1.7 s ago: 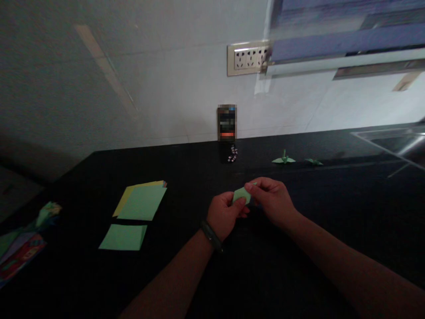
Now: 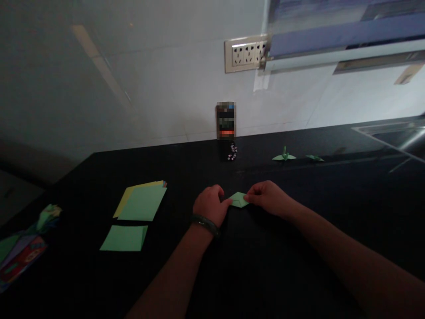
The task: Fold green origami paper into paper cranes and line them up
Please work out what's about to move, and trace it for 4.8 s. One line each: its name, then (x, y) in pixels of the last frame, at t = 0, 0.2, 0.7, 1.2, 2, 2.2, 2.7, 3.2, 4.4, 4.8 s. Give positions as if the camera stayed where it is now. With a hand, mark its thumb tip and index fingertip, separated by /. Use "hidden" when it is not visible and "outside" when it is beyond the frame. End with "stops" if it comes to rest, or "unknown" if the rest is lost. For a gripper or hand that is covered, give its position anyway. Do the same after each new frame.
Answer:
left hand: (229, 198)/(224, 199) (237, 203)/(241, 208) (238, 211)/(241, 209) (235, 209)/(239, 201) (236, 208)/(239, 205) (237, 209)/(238, 206) (235, 204)/(237, 204) (235, 202)/(237, 207) stops

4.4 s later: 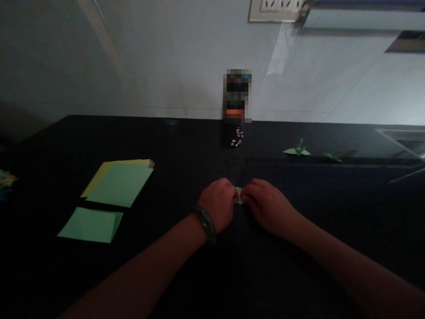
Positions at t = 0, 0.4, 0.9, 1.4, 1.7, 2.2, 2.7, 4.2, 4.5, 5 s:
partly folded green origami paper: (239, 195) (239, 194) (239, 194) (239, 194) (240, 193) (240, 194) (237, 204) (237, 203) stops
left hand: (236, 197)/(237, 202) (234, 194)/(235, 200) (232, 193)/(235, 197) (230, 193)/(235, 195) (230, 193)/(235, 195) (231, 193)/(234, 195) (230, 191)/(230, 196) (231, 204)/(242, 200) (233, 204)/(238, 203) (236, 203)/(234, 206)
right hand: (247, 196)/(243, 202) (246, 195)/(244, 201) (246, 196)/(245, 199) (248, 193)/(245, 196) (250, 205)/(242, 202) (252, 195)/(240, 187) (247, 215)/(247, 219) (245, 205)/(242, 209) (243, 208)/(240, 206) (244, 203)/(243, 208)

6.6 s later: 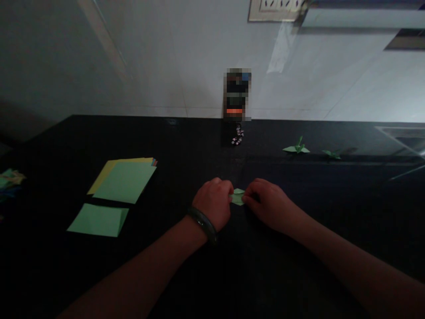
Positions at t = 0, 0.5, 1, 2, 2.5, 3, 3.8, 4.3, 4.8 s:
partly folded green origami paper: (238, 197) (240, 196) (241, 197) (244, 196) (243, 196) (246, 191) (243, 188) stops
left hand: (228, 195)/(231, 195) (235, 208)/(236, 202) (236, 207)/(237, 202) (239, 193)/(239, 196) (240, 192)/(241, 191) (241, 200)/(249, 199) (236, 195)/(242, 195) (236, 195)/(242, 195) (239, 197)/(243, 199)
right hand: (246, 197)/(246, 202) (247, 197)/(248, 202) (250, 205)/(246, 206) (252, 195)/(247, 191) (250, 193)/(246, 191) (251, 188)/(249, 189) (253, 192)/(243, 186) (253, 193)/(244, 187) (252, 193)/(248, 196)

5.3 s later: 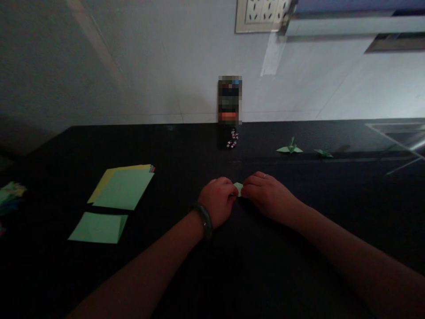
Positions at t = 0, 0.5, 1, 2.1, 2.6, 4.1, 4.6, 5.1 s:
partly folded green origami paper: (238, 189) (237, 188) (238, 189) (239, 188) (238, 188) (237, 198) stops
left hand: (233, 195)/(238, 196) (234, 193)/(236, 197) (232, 189)/(232, 194) (240, 198)/(240, 197) (237, 199)/(236, 199) (232, 202)/(233, 204) (233, 202)/(235, 203) (231, 196)/(232, 202)
right hand: (246, 194)/(243, 199) (244, 192)/(243, 198) (245, 191)/(244, 195) (246, 190)/(246, 196) (247, 190)/(249, 193) (245, 203)/(239, 203) (242, 200)/(239, 204) (242, 197)/(240, 202)

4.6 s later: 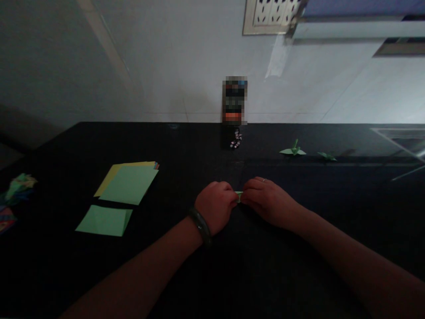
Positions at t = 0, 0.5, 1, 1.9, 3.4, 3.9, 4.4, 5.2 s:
partly folded green origami paper: (238, 197) (238, 196) (237, 196) (238, 195) (238, 195) (248, 188) (249, 193) (244, 190)
left hand: (235, 201)/(237, 203) (233, 196)/(234, 201) (232, 195)/(233, 200) (236, 206)/(234, 204) (229, 199)/(238, 193) (245, 192)/(244, 194) (249, 198)/(250, 200) (242, 199)/(246, 202)
right hand: (245, 200)/(241, 203) (244, 196)/(241, 202) (243, 196)/(243, 203) (244, 196)/(246, 202) (245, 193)/(245, 196) (251, 193)/(253, 197) (253, 194)/(255, 200) (251, 197)/(246, 202)

